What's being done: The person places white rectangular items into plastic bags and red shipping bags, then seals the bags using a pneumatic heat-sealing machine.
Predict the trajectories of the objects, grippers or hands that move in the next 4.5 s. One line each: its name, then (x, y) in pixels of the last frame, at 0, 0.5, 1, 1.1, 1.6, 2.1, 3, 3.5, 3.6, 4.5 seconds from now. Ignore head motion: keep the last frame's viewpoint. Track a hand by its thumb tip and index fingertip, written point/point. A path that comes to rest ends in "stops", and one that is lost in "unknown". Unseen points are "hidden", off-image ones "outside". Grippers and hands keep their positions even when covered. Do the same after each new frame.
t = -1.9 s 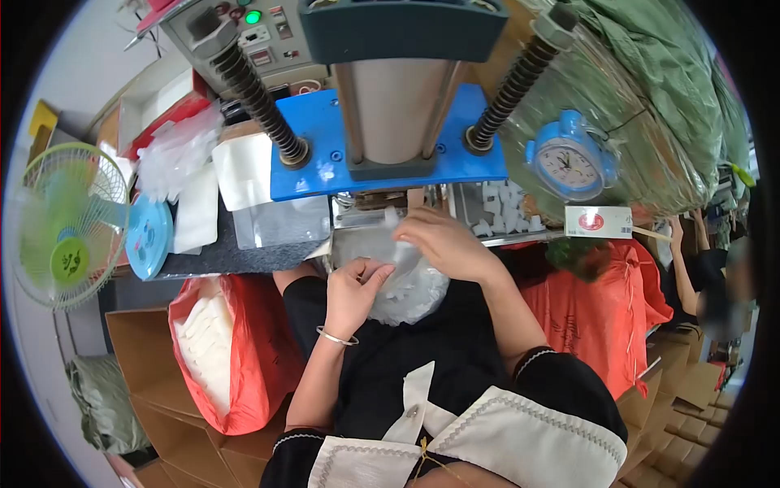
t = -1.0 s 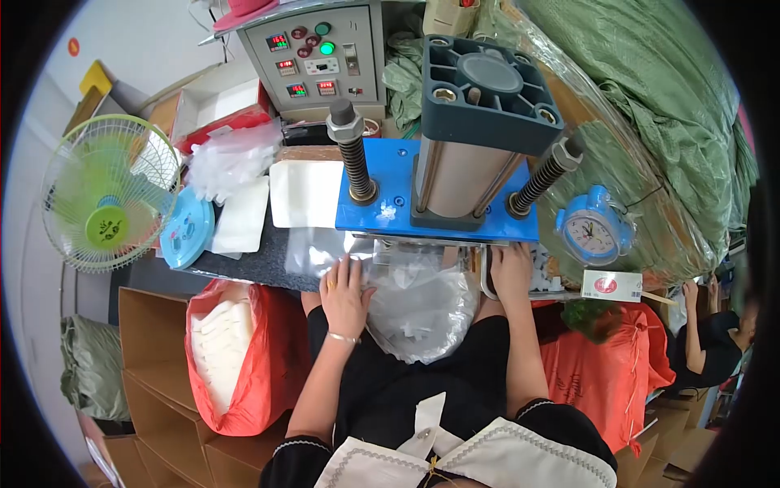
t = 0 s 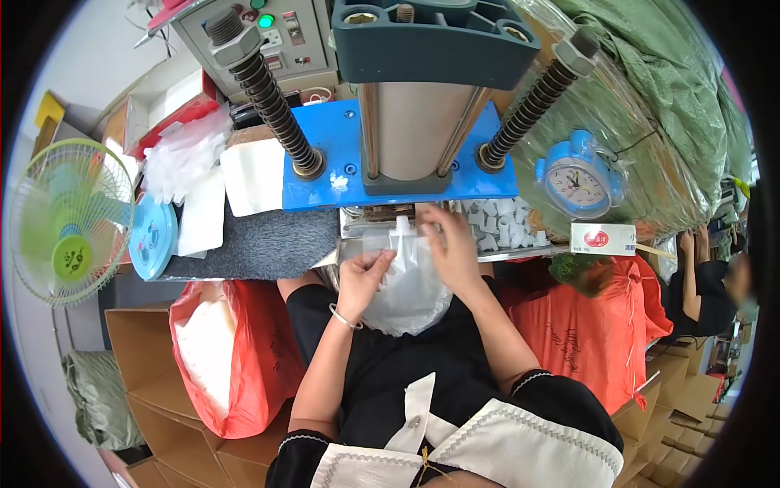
clear plastic pouch: (403, 261) (403, 256) (393, 246) (393, 246) hidden hidden hidden hidden hidden hidden
white plastic spout: (402, 226) (408, 219) (409, 200) (409, 196) hidden hidden hidden hidden hidden hidden
clear plastic pouch: hidden hidden hidden hidden hidden (269, 178) (195, 238) (347, 272) (373, 268) (409, 269)
white plastic spout: hidden hidden hidden hidden hidden hidden hidden (471, 225) (443, 240) (409, 236)
left hand: (390, 255)/(392, 264) (385, 227)/(383, 238) (338, 255)/(321, 249) (338, 252)/(324, 251) (344, 288)/(336, 275) (311, 216)/(291, 193) (219, 248)/(214, 239) (331, 281)/(327, 281) (372, 290)/(367, 291) (394, 275)/(397, 274)
right hand: (429, 227)/(427, 213) (460, 226)/(457, 225) (439, 250)/(452, 239) (440, 245)/(452, 231) (444, 271)/(448, 259) (470, 223)/(472, 203) (472, 221)/(472, 204) (478, 225)/(476, 212) (452, 237)/(448, 221) (416, 238)/(417, 227)

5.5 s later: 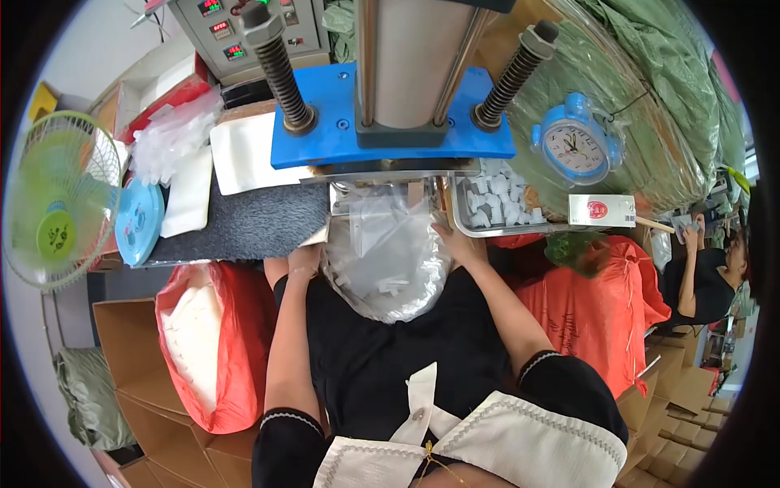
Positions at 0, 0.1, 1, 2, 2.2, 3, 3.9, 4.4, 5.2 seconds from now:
left hand: (323, 236)/(312, 234) (324, 235)/(313, 239) (358, 293)/(359, 290) (371, 284)/(365, 279) (371, 274)/(369, 274) (346, 253)/(346, 250) (355, 247)/(350, 250) (349, 241)/(353, 244) (360, 245)/(366, 247)
right hand: (438, 226)/(448, 217) (441, 220)/(450, 209) (357, 291)/(351, 292) (373, 277)/(364, 257) (377, 257)/(367, 249) (357, 256)/(353, 259) (355, 227)/(356, 230) (358, 249)/(366, 255) (373, 268)/(374, 262)

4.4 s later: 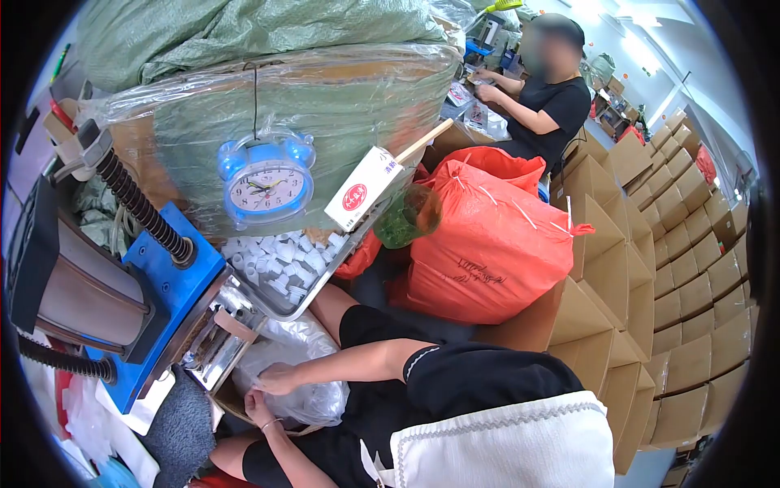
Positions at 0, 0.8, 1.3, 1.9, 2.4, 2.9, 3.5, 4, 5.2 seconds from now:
clear plastic bag filled with spouted pouches: (291, 383) (293, 382) (289, 383) (283, 382) (286, 385) (286, 384) (287, 381) (291, 376) (309, 389)
left hand: (251, 387)/(256, 385) (258, 384)/(265, 380) (243, 390)/(247, 389) (249, 382)/(252, 382) (252, 383)/(253, 387) (260, 374)/(270, 381) (257, 380)/(263, 382) (266, 381)/(265, 386) (368, 442)/(357, 446)
right hand: (257, 389)/(268, 387) (281, 392)/(277, 387) (302, 373)/(306, 370) (267, 395)/(271, 388) (257, 372)/(260, 379) (275, 384)/(272, 378) (272, 388)/(269, 384) (311, 404)/(312, 399) (270, 375)/(266, 377)

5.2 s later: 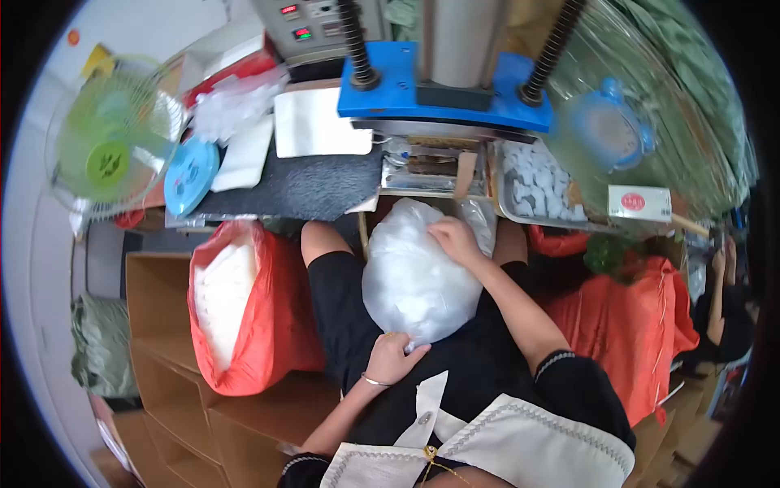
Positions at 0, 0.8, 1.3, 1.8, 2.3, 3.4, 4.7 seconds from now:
clear plastic bag filled with spouted pouches: (418, 273) (203, 455) (289, 456) (289, 456) hidden hidden hidden
clear plastic liner bag: (478, 223) (478, 223) (478, 223) (445, 246) (451, 244) (459, 255) (431, 253)
left hand: (425, 349)/(413, 342) outside (363, 345)/(357, 349) (441, 311)/(439, 307) (467, 266)/(466, 262) (442, 232)/(447, 234) (358, 264)/(345, 257)
right hand: (432, 232)/(427, 230) (341, 294)/(314, 268) (424, 280)/(414, 272) (499, 225)/(495, 221) (509, 219)/(517, 212) (523, 221)/(525, 217) (485, 277)/(483, 258)

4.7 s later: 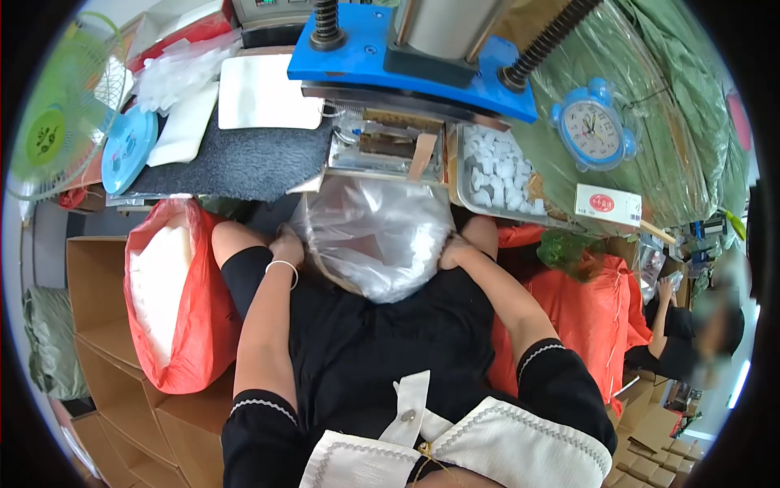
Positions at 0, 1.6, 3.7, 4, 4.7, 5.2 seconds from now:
stack of whitish flat pouches: hidden hidden (367, 303) (402, 288) (403, 312) (341, 284)
left hand: (299, 247)/(285, 240) (345, 271)/(342, 262) (328, 338)/(321, 317) (345, 280)/(325, 240) (370, 302)/(363, 280) (307, 291)/(290, 265)
right hand: (432, 265)/(430, 245) (354, 263)/(356, 256) (331, 333)/(310, 285) (416, 267)/(384, 250) (419, 283)/(403, 281) (525, 218)/(515, 212)

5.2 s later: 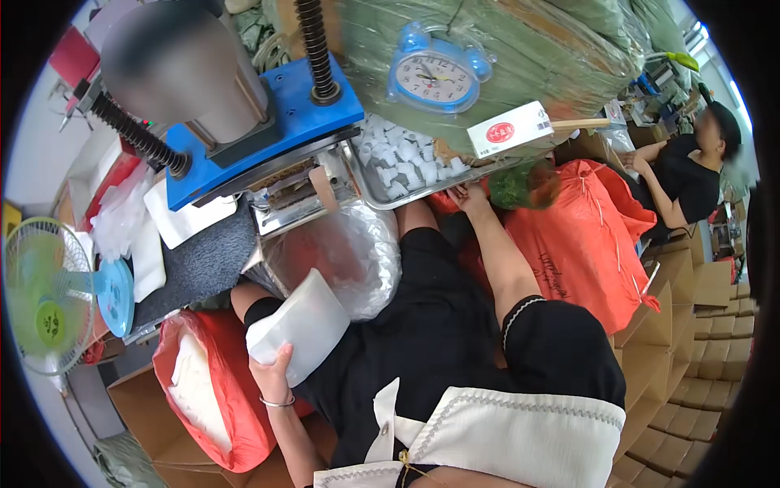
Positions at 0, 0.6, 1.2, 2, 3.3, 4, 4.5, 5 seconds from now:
stack of whitish flat pouches: (299, 329) (331, 347) (252, 331) (183, 227) stops
clear plastic pouch: hidden hidden hidden hidden (289, 238) (271, 218) (248, 203) (248, 203)
white plastic spout: hidden hidden hidden hidden (302, 201) (284, 187) (281, 186) (278, 184)
clear plastic pouch: hidden hidden hidden hidden hidden hidden (192, 223) (306, 246)
left hand: (288, 343)/(268, 329) (313, 378)/(295, 367) (244, 348)/(222, 339) (185, 245)/(145, 239) (309, 267)/(305, 271) (290, 224)/(298, 229) (258, 237)/(218, 226) (298, 263)/(294, 267)
right hand: (468, 174)/(456, 174) (348, 272)/(336, 305) (258, 305)/(244, 278) (309, 277)/(301, 263) (321, 206)/(314, 198) (348, 175)/(349, 163) (372, 167)/(366, 156) (322, 198)/(316, 184)

